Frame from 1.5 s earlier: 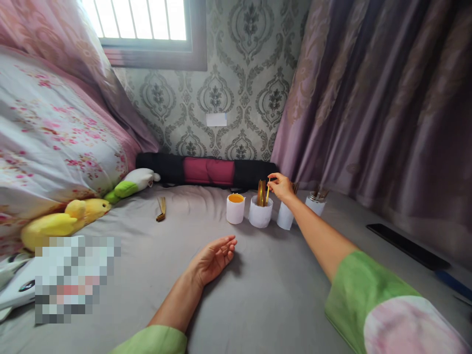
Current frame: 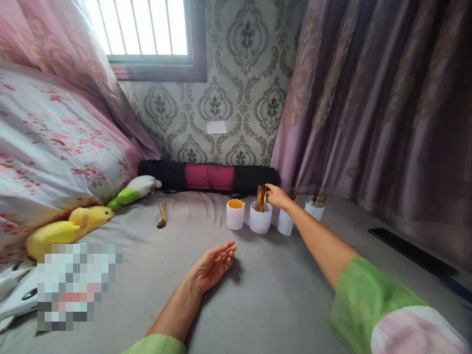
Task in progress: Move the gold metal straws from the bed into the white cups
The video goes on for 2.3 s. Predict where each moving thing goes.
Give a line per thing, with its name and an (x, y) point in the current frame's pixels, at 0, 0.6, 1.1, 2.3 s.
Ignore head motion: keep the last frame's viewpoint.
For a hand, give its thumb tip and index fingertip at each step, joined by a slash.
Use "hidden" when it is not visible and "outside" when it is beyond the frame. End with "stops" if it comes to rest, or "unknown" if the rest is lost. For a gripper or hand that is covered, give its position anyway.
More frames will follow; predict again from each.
right hand: (267, 196)/(264, 185) (271, 194)/(269, 186) (250, 210)/(247, 215) (248, 233)/(244, 242)

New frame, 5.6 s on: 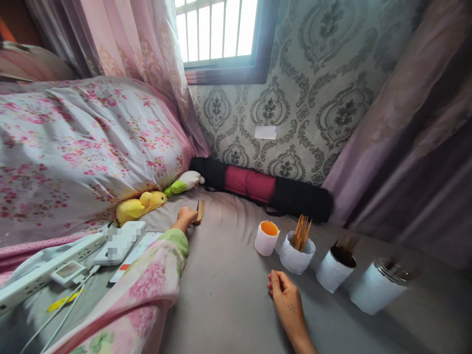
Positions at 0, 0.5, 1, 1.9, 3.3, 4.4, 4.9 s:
gold metal spoon straw: hidden (196, 209) (195, 209) (236, 243) (266, 261) (269, 269) (268, 268)
right hand: (272, 273)/(268, 280) (272, 274)/(268, 282) (272, 272)/(268, 282) (273, 273)/(268, 280) (270, 254)/(262, 259) (264, 262)/(261, 260) (264, 263)/(259, 259)

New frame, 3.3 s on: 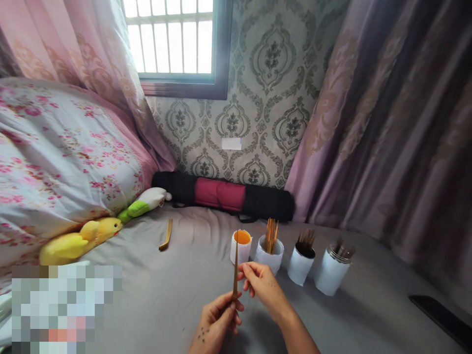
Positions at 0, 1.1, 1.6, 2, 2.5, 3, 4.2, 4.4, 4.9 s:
gold metal spoon straw: (236, 273) (243, 280) (242, 280) (242, 280) (252, 280) (253, 279) (263, 215) (256, 218) (248, 225)
left hand: (241, 303)/(245, 294) (245, 318)/(249, 310) (239, 313)/(243, 307) (237, 313)/(238, 302) (237, 311)/(236, 303) (233, 310)/(232, 303) (211, 288)/(215, 289) stops
right hand: (243, 264)/(236, 270) (237, 274)/(236, 272) (237, 274)/(233, 271) (239, 274)/(235, 269) (267, 249)/(261, 249) (274, 245)/(274, 243) (275, 192)/(277, 193) (267, 194)/(268, 193) (253, 205)/(253, 204)

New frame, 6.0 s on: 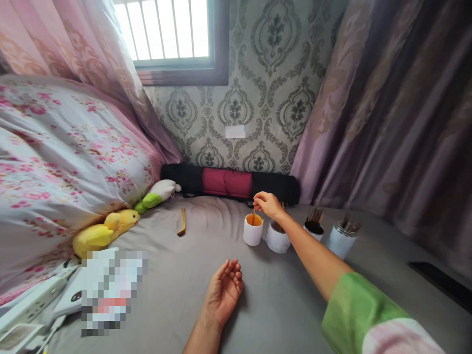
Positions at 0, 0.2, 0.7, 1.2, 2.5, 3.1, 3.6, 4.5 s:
left hand: (231, 262)/(235, 261) (231, 262)/(235, 261) (231, 262)/(235, 261) (231, 262)/(235, 262) (230, 263)/(234, 262) (229, 261)/(231, 259) (203, 239)/(204, 237) (168, 229)/(168, 227)

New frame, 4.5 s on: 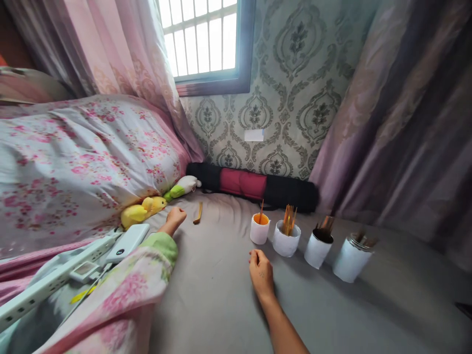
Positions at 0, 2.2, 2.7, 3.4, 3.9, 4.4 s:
gold metal spoon straw: (199, 213) hidden (200, 210) (204, 211) (210, 221) (220, 232)

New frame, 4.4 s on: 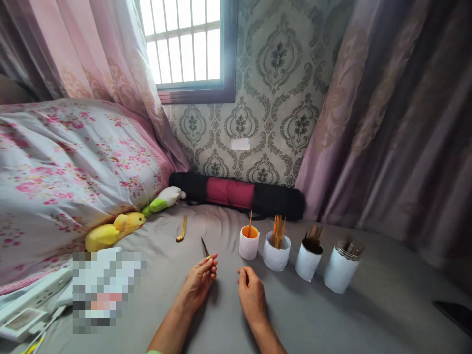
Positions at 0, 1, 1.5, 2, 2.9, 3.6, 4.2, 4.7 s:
gold metal spoon straw: (206, 251) (221, 256) (219, 249) (228, 252) (243, 260) (242, 262) (246, 263) (244, 266)
left hand: (216, 260)/(215, 255) (231, 283)/(235, 277) (225, 282)/(230, 273) (222, 285)/(231, 275) (223, 292)/(232, 284) (225, 290)/(232, 286) (226, 286)/(231, 283) (233, 285)/(236, 286)
right hand: (243, 269)/(238, 274) (244, 264)/(236, 272) (244, 263)/(236, 267) (243, 264)/(235, 265) (243, 264)/(236, 262) (241, 266)/(237, 262) (245, 264)/(241, 261) (245, 264)/(240, 263)

